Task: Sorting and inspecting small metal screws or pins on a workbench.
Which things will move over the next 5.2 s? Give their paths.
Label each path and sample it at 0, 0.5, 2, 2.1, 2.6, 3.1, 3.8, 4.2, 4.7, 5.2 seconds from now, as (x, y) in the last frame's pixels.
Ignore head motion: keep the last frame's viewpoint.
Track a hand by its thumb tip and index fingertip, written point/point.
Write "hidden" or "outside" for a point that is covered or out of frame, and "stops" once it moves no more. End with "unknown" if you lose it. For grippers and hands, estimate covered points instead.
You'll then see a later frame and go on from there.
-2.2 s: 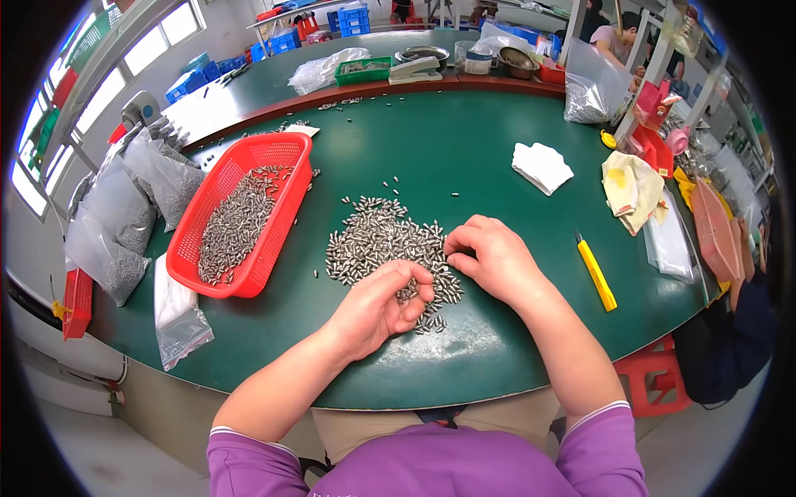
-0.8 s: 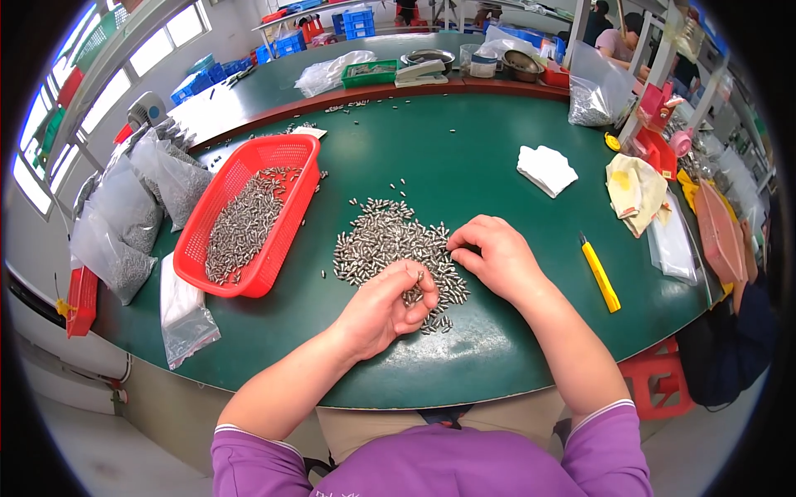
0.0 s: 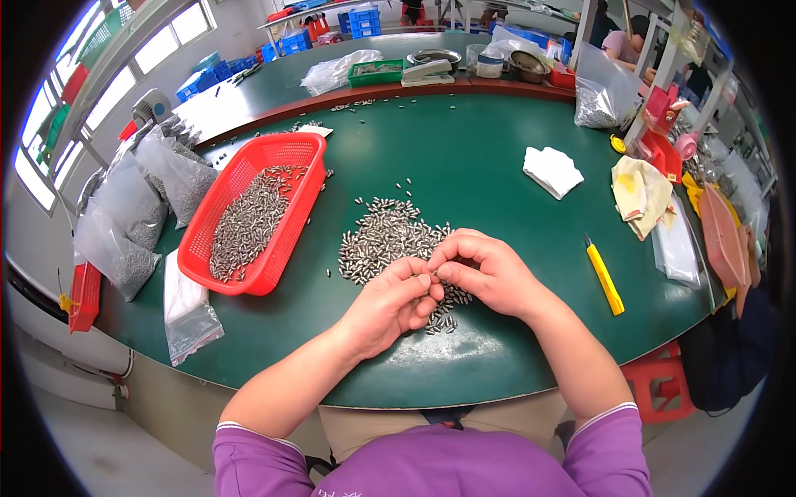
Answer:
small metal pin: hidden hidden hidden hidden (460, 254) (451, 261) (434, 275) (426, 275) hidden hidden
left hand: (427, 276)/(434, 274) (422, 270)/(434, 277) (428, 273)/(432, 276) (426, 271)/(432, 275) (413, 264)/(433, 274) (414, 264)/(432, 277) (429, 277)/(433, 276) (423, 269)/(434, 279) (414, 264)/(433, 277) (428, 277)/(434, 278)
right hand: (441, 270)/(435, 265) (465, 252)/(460, 241) (441, 272)/(433, 244) (447, 258)/(439, 233) (474, 254)/(466, 240) (476, 259)/(478, 250) (443, 276)/(436, 253) (467, 244)/(462, 232) (475, 262)/(473, 254) (447, 271)/(443, 266)

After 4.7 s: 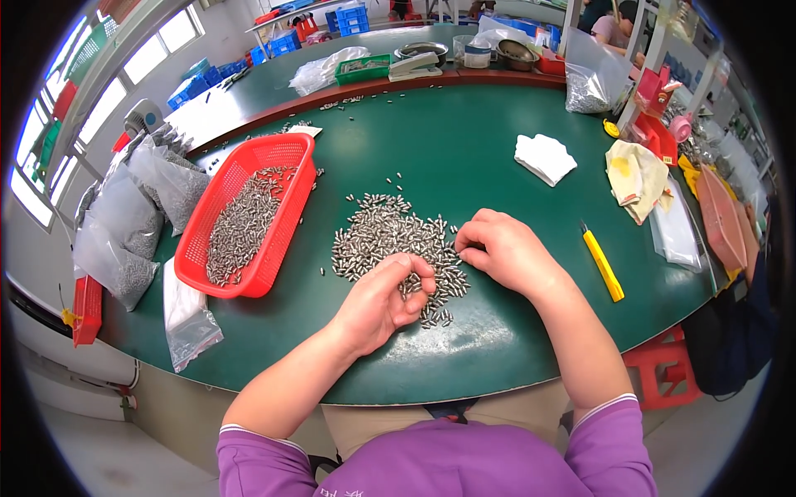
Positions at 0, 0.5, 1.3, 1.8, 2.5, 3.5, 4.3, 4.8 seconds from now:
left hand: (406, 258)/(426, 271) (421, 271)/(427, 272) (410, 266)/(426, 273) (411, 265)/(421, 275) (418, 272)/(422, 270) (405, 261)/(426, 274) (427, 282)/(430, 273) (416, 269)/(429, 279)
right hand: (469, 254)/(467, 246) (439, 265)/(436, 260) (471, 238)/(466, 232) (463, 253)/(464, 247) (435, 267)/(430, 250) (472, 264)/(467, 256) (441, 281)/(432, 273) (463, 228)/(456, 222)

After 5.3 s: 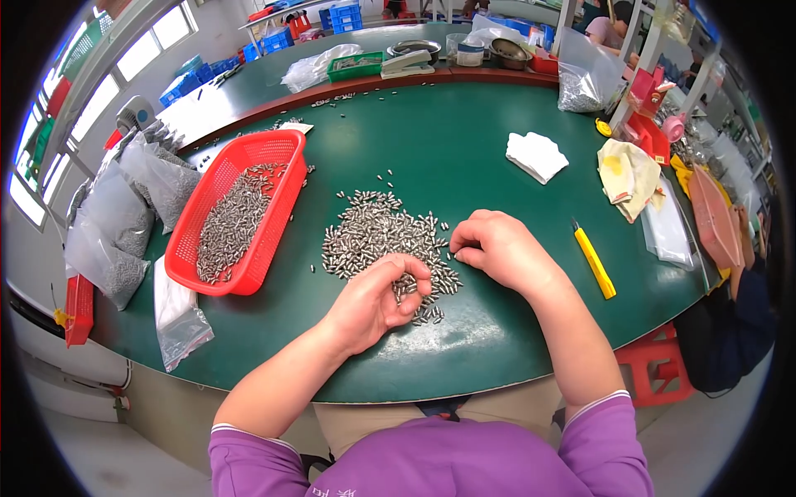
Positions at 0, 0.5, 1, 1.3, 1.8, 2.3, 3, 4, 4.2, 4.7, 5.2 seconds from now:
small metal pin: (450, 256) (425, 273) hidden hidden hidden hidden hidden hidden hidden hidden hidden
left hand: (399, 262)/(421, 273) (416, 273)/(419, 272) (415, 270)/(424, 272) (403, 262)/(422, 275) (403, 261)/(423, 276) (419, 276)/(421, 275) (407, 266)/(425, 274) (412, 267)/(417, 265) (416, 270)/(423, 269) (397, 256)/(420, 273) (414, 273)/(419, 272)
right hand: (465, 253)/(462, 244) (436, 269)/(431, 259) (432, 261)/(417, 243) (457, 252)/(452, 245) (458, 261)/(453, 254) (433, 269)/(429, 261) (458, 239)/(455, 231) (429, 268)/(421, 251) (427, 267)/(416, 250) (455, 246)/(453, 238) (428, 260)/(422, 258)

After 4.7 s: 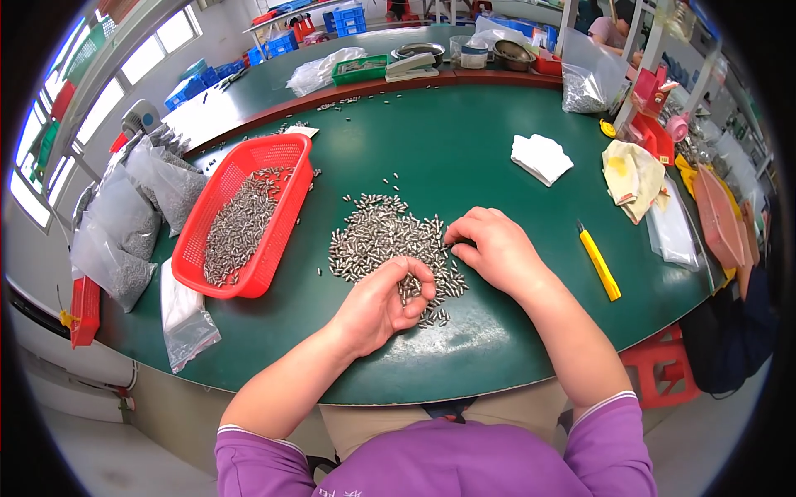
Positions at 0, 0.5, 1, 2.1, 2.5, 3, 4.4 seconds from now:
left hand: (402, 260)/(425, 276) (419, 276)/(424, 275) (417, 269)/(425, 276) (412, 270)/(423, 275) unknown
right hand: (460, 248)/(458, 241) (433, 263)/(427, 261) (435, 255)/(427, 250) (456, 258)/(453, 249) (456, 264)/(452, 255) (453, 258)/(453, 251) (464, 242)/(459, 234)

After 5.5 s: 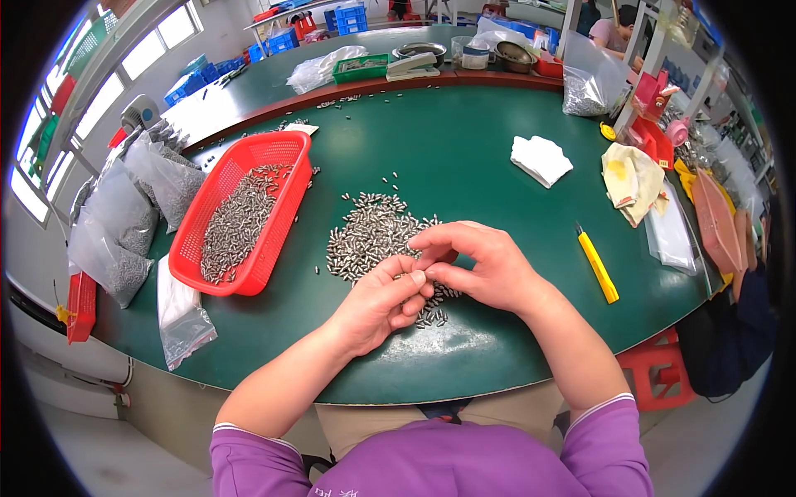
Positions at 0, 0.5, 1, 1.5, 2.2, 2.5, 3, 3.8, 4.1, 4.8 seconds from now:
left hand: (419, 273)/(424, 273) (407, 262)/(425, 276) (412, 264)/(421, 273) (417, 269)/(422, 269) (403, 259)/(421, 271) (413, 266)/(421, 271) (416, 269)/(419, 269) (403, 261)/(420, 273) unknown
right hand: (433, 271)/(419, 244) (457, 252)/(455, 244) (450, 261)/(450, 254) (430, 270)/(424, 248) (453, 253)/(451, 246) (437, 256)/(435, 253) (427, 265)/(419, 259) (456, 247)/(454, 239) (453, 252)/(454, 244) (432, 264)/(433, 261)

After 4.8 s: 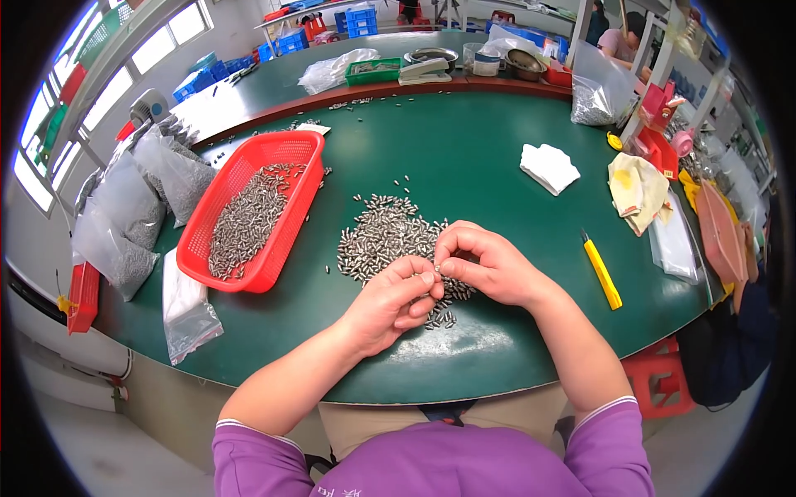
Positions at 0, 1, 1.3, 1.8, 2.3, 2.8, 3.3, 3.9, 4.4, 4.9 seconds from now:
left hand: (429, 275)/(432, 275) (419, 266)/(437, 278) (426, 269)/(434, 279) (428, 269)/(434, 275) (420, 265)/(434, 278) (418, 264)/(431, 278) (424, 268)/(429, 270) (428, 268)/(434, 273) (415, 260)/(432, 277) (423, 267)/(432, 277)
right hand: (442, 266)/(443, 263) (474, 241)/(468, 232) (462, 249)/(463, 242) (440, 267)/(435, 265) (466, 233)/(463, 226) (470, 245)/(467, 236) (447, 264)/(445, 250) (443, 261)/(432, 238) (461, 245)/(455, 237) (462, 247)/(462, 243)

